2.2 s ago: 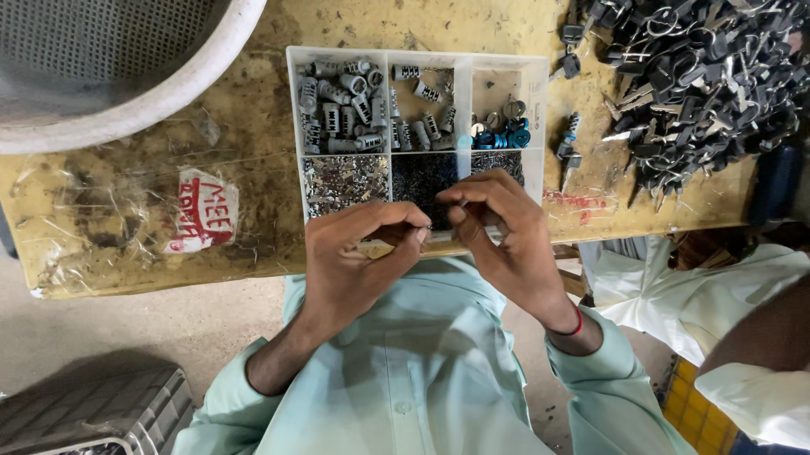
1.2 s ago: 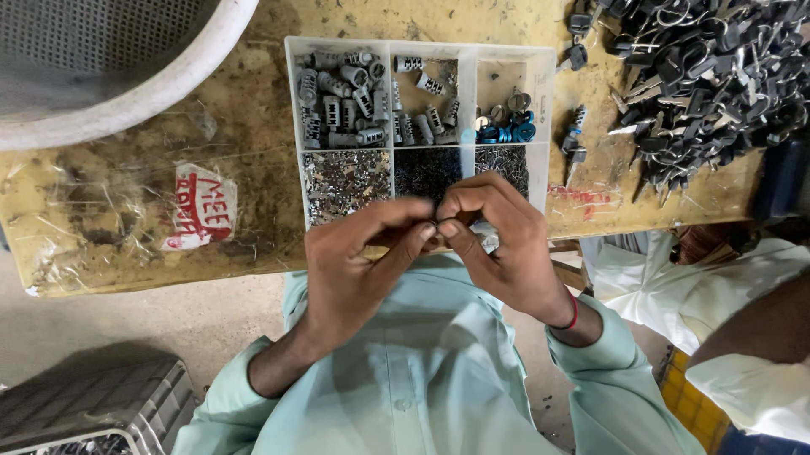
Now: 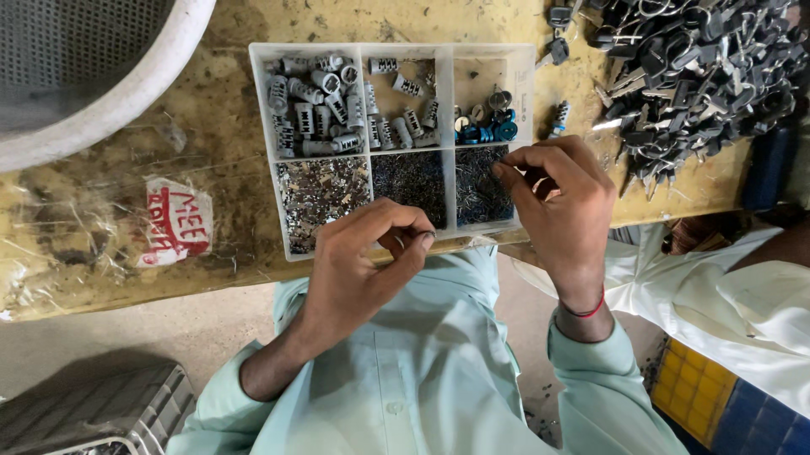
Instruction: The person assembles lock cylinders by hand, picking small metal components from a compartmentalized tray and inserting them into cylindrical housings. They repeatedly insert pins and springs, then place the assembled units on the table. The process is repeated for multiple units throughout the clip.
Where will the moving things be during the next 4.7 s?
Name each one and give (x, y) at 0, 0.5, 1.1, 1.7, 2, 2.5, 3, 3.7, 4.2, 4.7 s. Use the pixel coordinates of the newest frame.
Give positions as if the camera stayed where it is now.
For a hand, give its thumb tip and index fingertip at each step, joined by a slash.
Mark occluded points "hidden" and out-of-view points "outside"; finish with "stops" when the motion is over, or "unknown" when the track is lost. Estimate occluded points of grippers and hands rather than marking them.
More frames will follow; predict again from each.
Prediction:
grey slotted lock cylinder: (408, 85) (408, 85) (408, 85) (408, 85) (408, 85) (408, 85) (419, 142) (436, 222) (429, 228) (429, 231)
tiny metal shutter plate: (427, 234) (427, 224) (431, 230) (431, 232) (432, 236) (410, 238) (421, 227) (420, 226) hidden hidden
left hand: (425, 240)/(426, 227) (418, 227)/(426, 222) (421, 235)/(426, 228) (421, 236)/(426, 227) (423, 241)/(426, 232) (405, 243)/(407, 240) (416, 232)/(417, 228) (417, 227)/(411, 229) (415, 223)/(405, 227) (412, 228)/(399, 236)
right hand: (505, 170)/(517, 161) (442, 235)/(449, 224) (444, 239)/(453, 227) (443, 238)/(447, 231) (437, 238)/(454, 224) (438, 106)/(445, 91) (412, 100)/(409, 78) (454, 213)/(433, 194) (459, 230)/(430, 209) (462, 224)/(435, 211)

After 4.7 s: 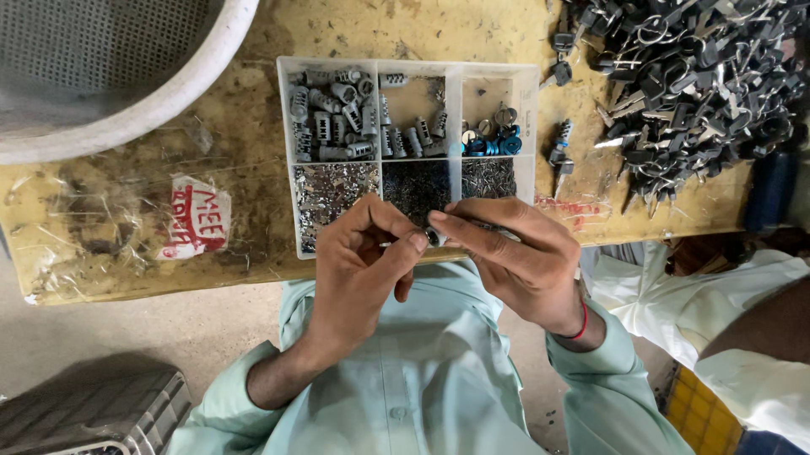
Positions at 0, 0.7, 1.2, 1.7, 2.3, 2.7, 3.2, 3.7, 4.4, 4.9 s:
grey slotted lock cylinder: (435, 236) (439, 251) (434, 233) (445, 253) (447, 233) (443, 231) (445, 234) (443, 255) (438, 237) (446, 256)
blue round lock cap: hidden hidden hidden hidden (469, 219) (467, 216) (455, 232) (451, 234) (447, 237) (455, 260)
black keys on a ring with a lock cylinder: (559, 158) (559, 158) (559, 158) (559, 158) (559, 158) (559, 158) (559, 158) (559, 158) (493, 215) (445, 229)
left hand: (419, 234)/(406, 242) (424, 254)/(405, 261) (431, 252)/(423, 236) (438, 261)/(445, 241) (422, 255)/(444, 241) (424, 257)/(442, 237) (429, 264)/(438, 246) (436, 260)/(452, 231) (435, 246)/(441, 220) (437, 260)/(433, 244)
right hand: (467, 233)/(441, 217) (450, 250)/(451, 231) (449, 246)/(445, 225) (496, 121)/(509, 113) (489, 223)/(488, 223) (485, 225)/(484, 195) (468, 230)/(457, 223) (455, 250)/(451, 220) (483, 222)/(526, 205) (438, 292)/(438, 233)

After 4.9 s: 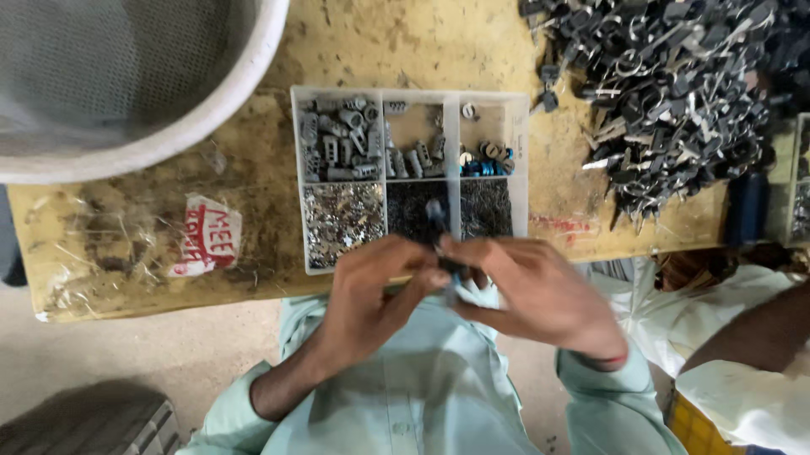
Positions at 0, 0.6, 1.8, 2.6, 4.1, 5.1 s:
grey slotted lock cylinder: (445, 273) outside hidden hidden hidden hidden
blue round lock cap: (454, 277) outside hidden hidden hidden hidden
black keys on a ring with a lock cylinder: (444, 246) outside hidden hidden hidden hidden
tiny metal shutter plate: hidden hidden (370, 226) (416, 248) (416, 262) (442, 261)
left hand: (437, 276)/(433, 261) (350, 232)/(348, 231) (365, 233)/(366, 219) (410, 251)/(406, 237) (414, 268)/(413, 263) (433, 263)/(438, 257)
right hand: (439, 308)/(439, 250) (422, 235)/(420, 215) (448, 218)/(446, 211) (449, 241)/(445, 236) (483, 234)/(490, 223) (454, 269)/(455, 260)

